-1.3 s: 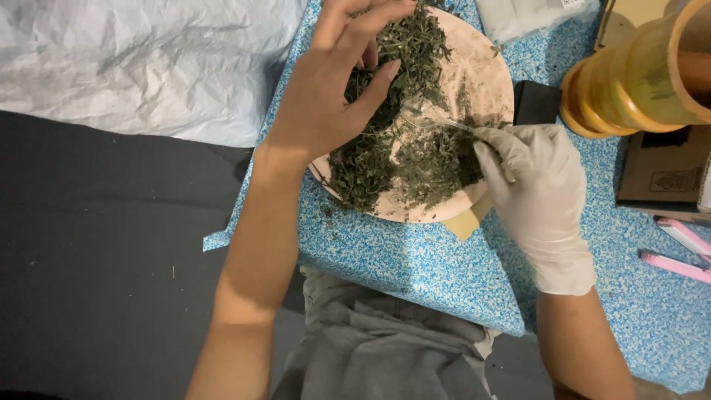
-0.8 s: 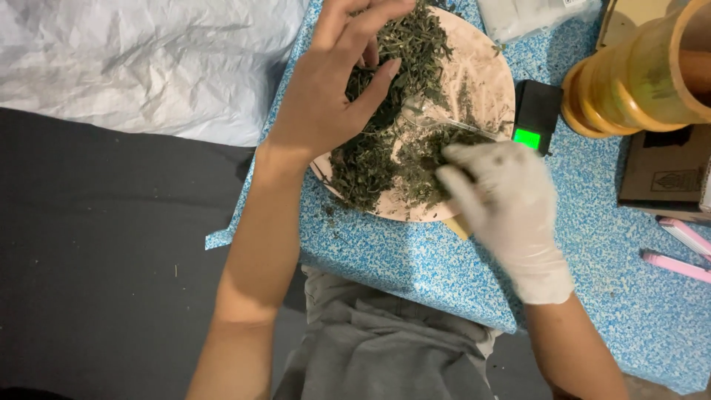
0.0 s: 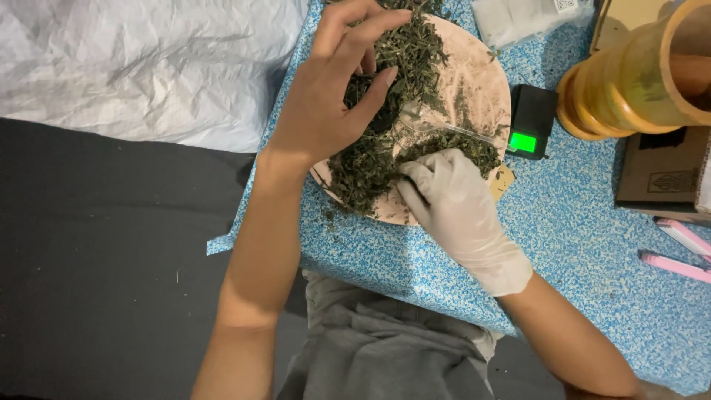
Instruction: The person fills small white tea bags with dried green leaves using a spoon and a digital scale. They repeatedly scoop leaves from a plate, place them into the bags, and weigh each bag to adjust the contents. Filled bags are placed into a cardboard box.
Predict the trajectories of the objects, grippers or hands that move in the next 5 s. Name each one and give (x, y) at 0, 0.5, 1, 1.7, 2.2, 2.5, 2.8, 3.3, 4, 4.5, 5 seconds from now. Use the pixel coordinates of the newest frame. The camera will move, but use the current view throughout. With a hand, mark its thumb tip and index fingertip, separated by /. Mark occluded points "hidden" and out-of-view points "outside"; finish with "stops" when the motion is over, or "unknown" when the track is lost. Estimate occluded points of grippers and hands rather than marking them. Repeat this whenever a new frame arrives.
clump of dried green leaves: hidden hidden hidden hidden (463, 144) (483, 140) (595, 105) outside hidden hidden hidden
clump of dried green leaves: hidden hidden hidden hidden hidden hidden hidden hidden hidden (427, 160) (522, 133)
left hand: (392, 70)/(402, 25) (391, 69)/(403, 25) (393, 68)/(404, 22) (397, 73)/(411, 28) (397, 72)/(411, 28) (397, 72)/(412, 25) (398, 72)/(414, 25) (400, 73)/(415, 23) (408, 82)/(425, 35) (413, 81)/(434, 39) (400, 87)/(417, 44)
right hand: (399, 178)/(405, 169) (478, 157)/(478, 133) (499, 147)/(503, 121) (436, 176)/(450, 132) (454, 157)/(447, 154) (491, 147)/(484, 130) (609, 102)/(598, 98) outside (482, 174)/(483, 136) (436, 168)/(421, 142) (528, 142)/(528, 122)

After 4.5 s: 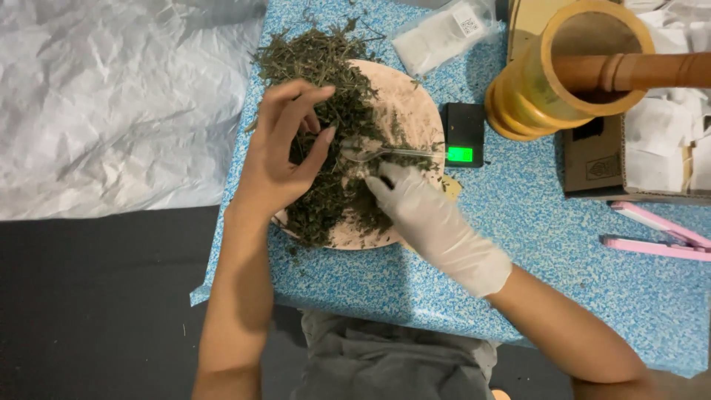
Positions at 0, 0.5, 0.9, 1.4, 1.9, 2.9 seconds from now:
clump of dried green leaves: (381, 187) (441, 155) (611, 38) hidden hidden hidden
left hand: (329, 129)/(332, 95) (326, 134)/(327, 98) (313, 136)/(307, 102) (315, 129)/(311, 100) (333, 131)/(338, 104) (333, 139)/(341, 113)
right hand: (391, 192)/(372, 171) (448, 161)/(443, 144) (617, 69)/(626, 25) (508, 152)/(505, 114) (427, 182)/(425, 166) (399, 214)/(380, 185)

